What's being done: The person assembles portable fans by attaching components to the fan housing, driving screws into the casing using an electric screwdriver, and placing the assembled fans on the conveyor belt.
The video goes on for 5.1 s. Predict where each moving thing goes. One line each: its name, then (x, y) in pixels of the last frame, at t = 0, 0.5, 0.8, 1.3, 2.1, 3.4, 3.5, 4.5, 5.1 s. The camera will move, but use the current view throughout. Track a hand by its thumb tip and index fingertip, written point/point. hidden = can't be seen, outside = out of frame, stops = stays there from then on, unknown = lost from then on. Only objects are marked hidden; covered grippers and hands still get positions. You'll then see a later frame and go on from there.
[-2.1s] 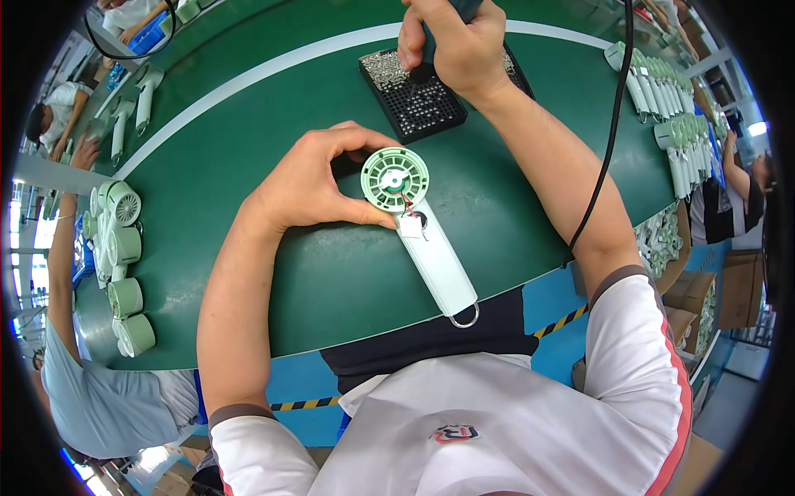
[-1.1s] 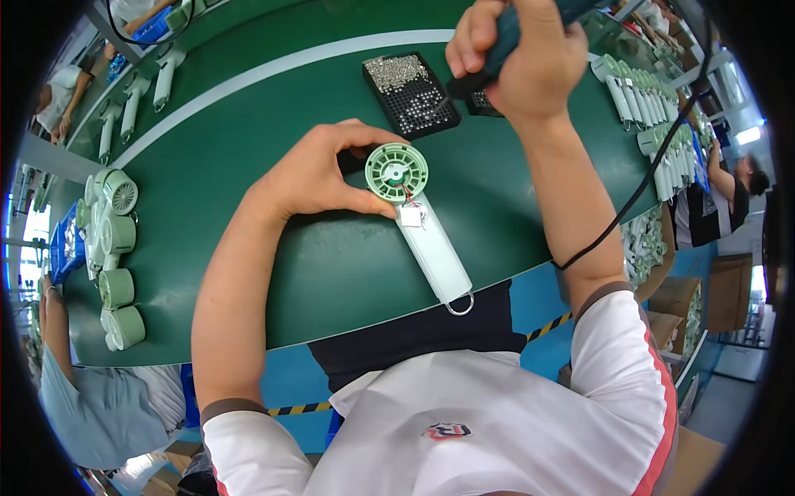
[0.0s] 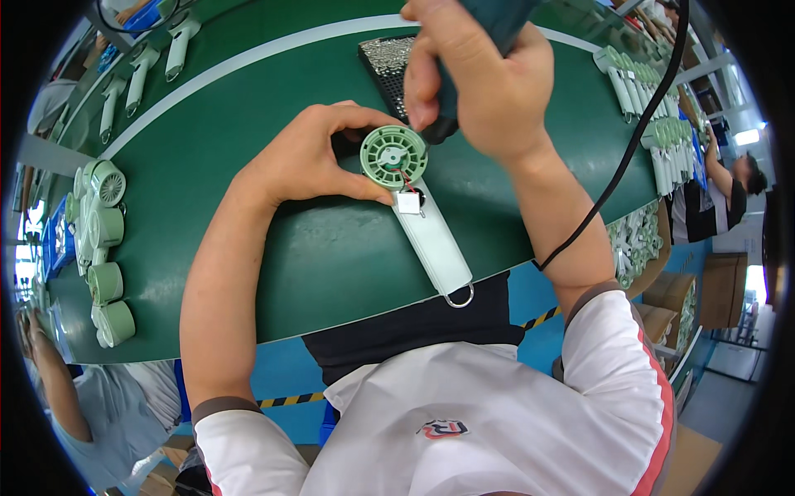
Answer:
mint green handheld fan: (415, 211) (397, 214) (391, 208) (394, 199) (303, 200) (350, 207) (356, 207) (359, 216) (374, 225)
teal corded electric screwdriver: (482, 35) (377, 10) (378, 16) (604, 73) (539, 112) hidden hidden hidden (621, 91)
left hand: (387, 198)/(401, 132) (360, 193)/(366, 128) (358, 194)/(365, 123) (366, 194)/(381, 131) (287, 178)/(358, 105) (328, 178)/(352, 102) (333, 176)/(359, 101) (376, 188)/(382, 133) (400, 197)/(392, 139)
right hand: outside/(405, 34) (337, 64)/(376, 56) (351, 69)/(368, 58) (566, 65)/(577, 50) (549, 93)/(529, 63) (394, 158)/(385, 146) (398, 156)/(391, 144) (564, 93)/(538, 73) (598, 87)/(598, 48)

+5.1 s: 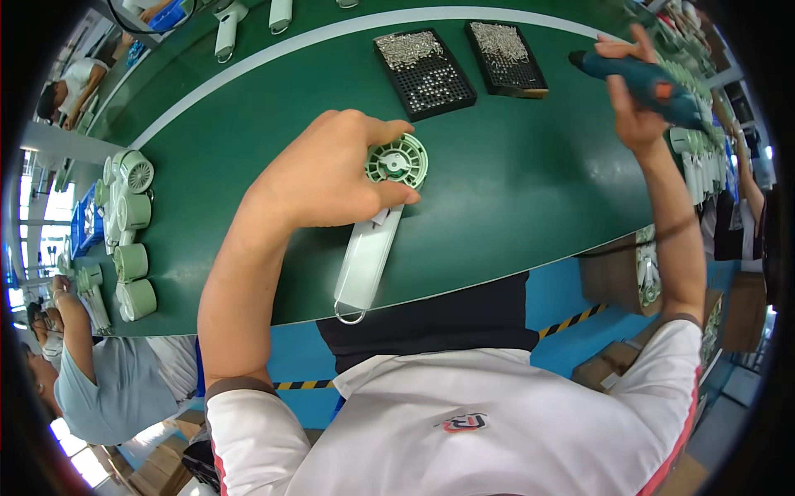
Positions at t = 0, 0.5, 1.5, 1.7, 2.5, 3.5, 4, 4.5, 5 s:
mint green handheld fan: (379, 221) (377, 228) (372, 238) (371, 234) (379, 215) (334, 205) (412, 194) (513, 138) (511, 136)
teal corded electric screwdriver: (643, 84) (515, 41) (413, 68) (395, 76) (623, 82) (587, 107) stops
left hand: (404, 193)/(400, 135) (400, 194)/(399, 135) (394, 191)/(402, 133) (394, 188)/(409, 128) (402, 191)/(398, 130) (331, 158)/(402, 116) (397, 110)/(400, 112) (346, 82)/(418, 96) (328, 140)/(406, 87)

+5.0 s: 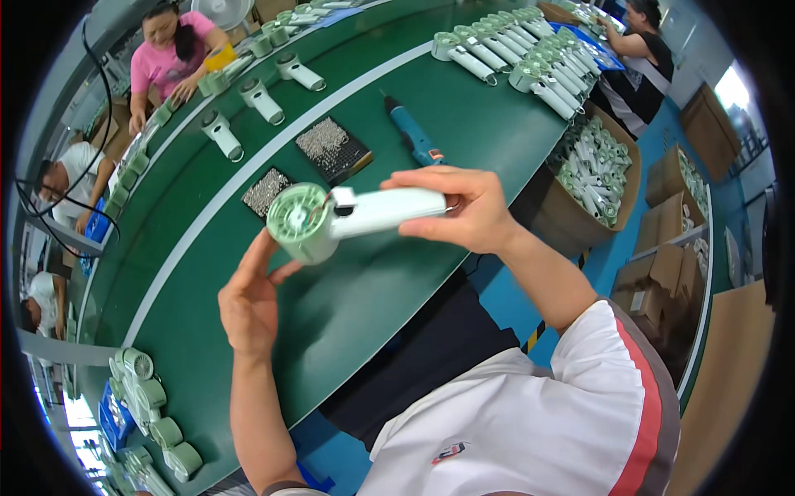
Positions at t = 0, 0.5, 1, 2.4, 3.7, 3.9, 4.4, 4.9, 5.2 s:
mint green handheld fan: (352, 216) (455, 81) (452, 65) (430, 81) stops
teal corded electric screwdriver: (412, 134) (412, 134) (412, 134) (412, 134) (412, 134) (412, 134) (426, 139) (420, 55) (270, 123)
mint green handheld fan: (181, 461) (181, 461) (181, 461) (173, 425) (204, 283) (215, 276) (244, 261) stops
left hand: (232, 298)/(267, 231) (284, 268)/(294, 238) (326, 263)/(320, 248) (194, 428)/(180, 420) (250, 301)/(247, 265) (249, 290)/(261, 271) (271, 266)/(281, 272) (275, 253)/(287, 263) (274, 258)/(284, 268)
right hand: (410, 224)/(396, 178) (464, 96)/(475, 78) (445, 73)/(450, 57) (270, 331)/(261, 329) (276, 308)/(253, 286) (279, 299)/(264, 285) (424, 120)/(393, 116) (389, 75)/(371, 61) (244, 94)/(247, 107)

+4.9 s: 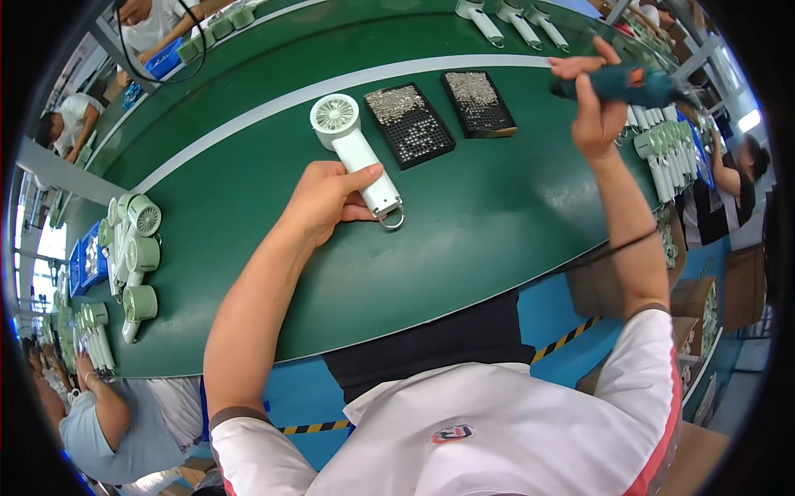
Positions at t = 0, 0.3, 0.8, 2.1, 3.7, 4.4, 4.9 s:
teal corded electric screwdriver: (621, 86) (477, 44) (448, 70) (498, 69) (443, 114) (584, 144) (565, 149)
mint green handheld fan: (354, 153) (352, 154) (353, 151) (353, 154) (349, 157) (336, 155) (341, 201)
left hand: (382, 165)/(380, 181) (378, 170)/(376, 185) (383, 171)/(379, 188) (388, 168)/(384, 183) (383, 167)/(383, 183) (390, 174)/(369, 175) (350, 227)/(319, 222)
right hand: (582, 79)/(576, 58) (461, 2)/(448, 15) (451, 13)/(439, 23) (535, 28)/(491, 19) (374, 144)/(363, 137) (573, 140)/(569, 113) (584, 140)/(555, 115)

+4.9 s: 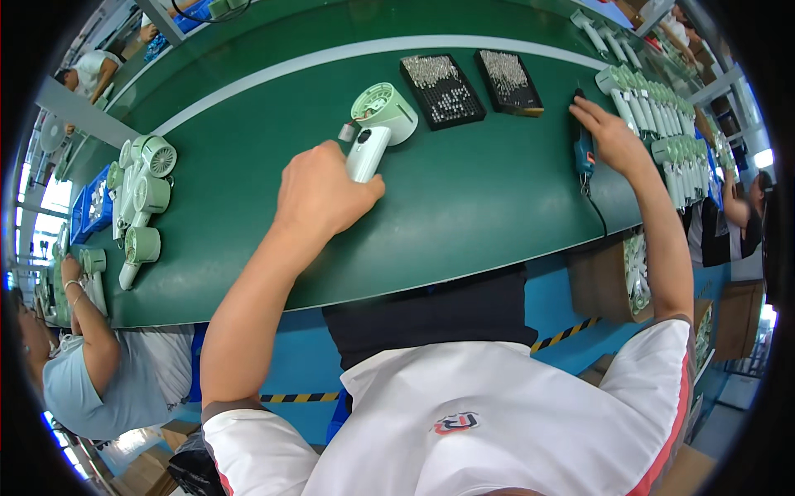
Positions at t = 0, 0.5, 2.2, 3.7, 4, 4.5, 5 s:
mint green handheld fan: (369, 146) (364, 204) (443, 213) (450, 218) (461, 221) (470, 219) (468, 225)
left hand: (369, 181)/(338, 174) (390, 237)/(348, 234) (397, 180)/(440, 137) (418, 203)/(434, 170) (423, 202)/(443, 172) (417, 178)/(469, 112) (436, 208)/(480, 115)
right hand: (601, 133)/(576, 105) (406, 169)/(374, 133) (466, 193)/(422, 179) (462, 204)/(455, 140) (468, 207)/(475, 152) (461, 203)/(475, 157) (442, 197)/(458, 143)

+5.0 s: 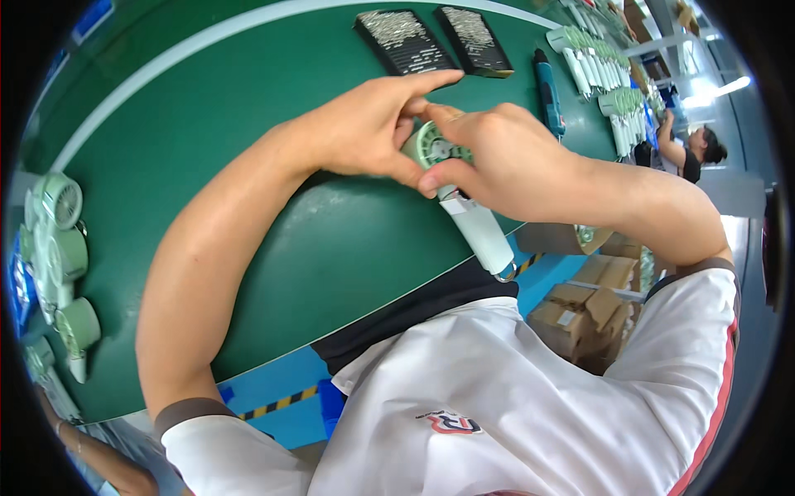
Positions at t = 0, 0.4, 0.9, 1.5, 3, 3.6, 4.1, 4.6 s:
teal corded electric screwdriver: (548, 94) (548, 94) (532, 99) outside outside (544, 14) (617, 78) (619, 88)
mint green handheld fan: (462, 206) (448, 196) (435, 200) (450, 201) stops
left hand: (422, 191)/(459, 79) (408, 188)/(450, 101) (394, 194)/(427, 139) (411, 191)/(447, 138) (408, 185)/(444, 138) (410, 188)/(445, 133) (412, 191)/(440, 134) (409, 194)/(437, 135)
right hand: (432, 179)/(438, 112) (550, 64)/(530, 38) (536, 85)/(521, 66) outside outside outside (617, 59)/(568, 49) (584, 95)/(551, 97)

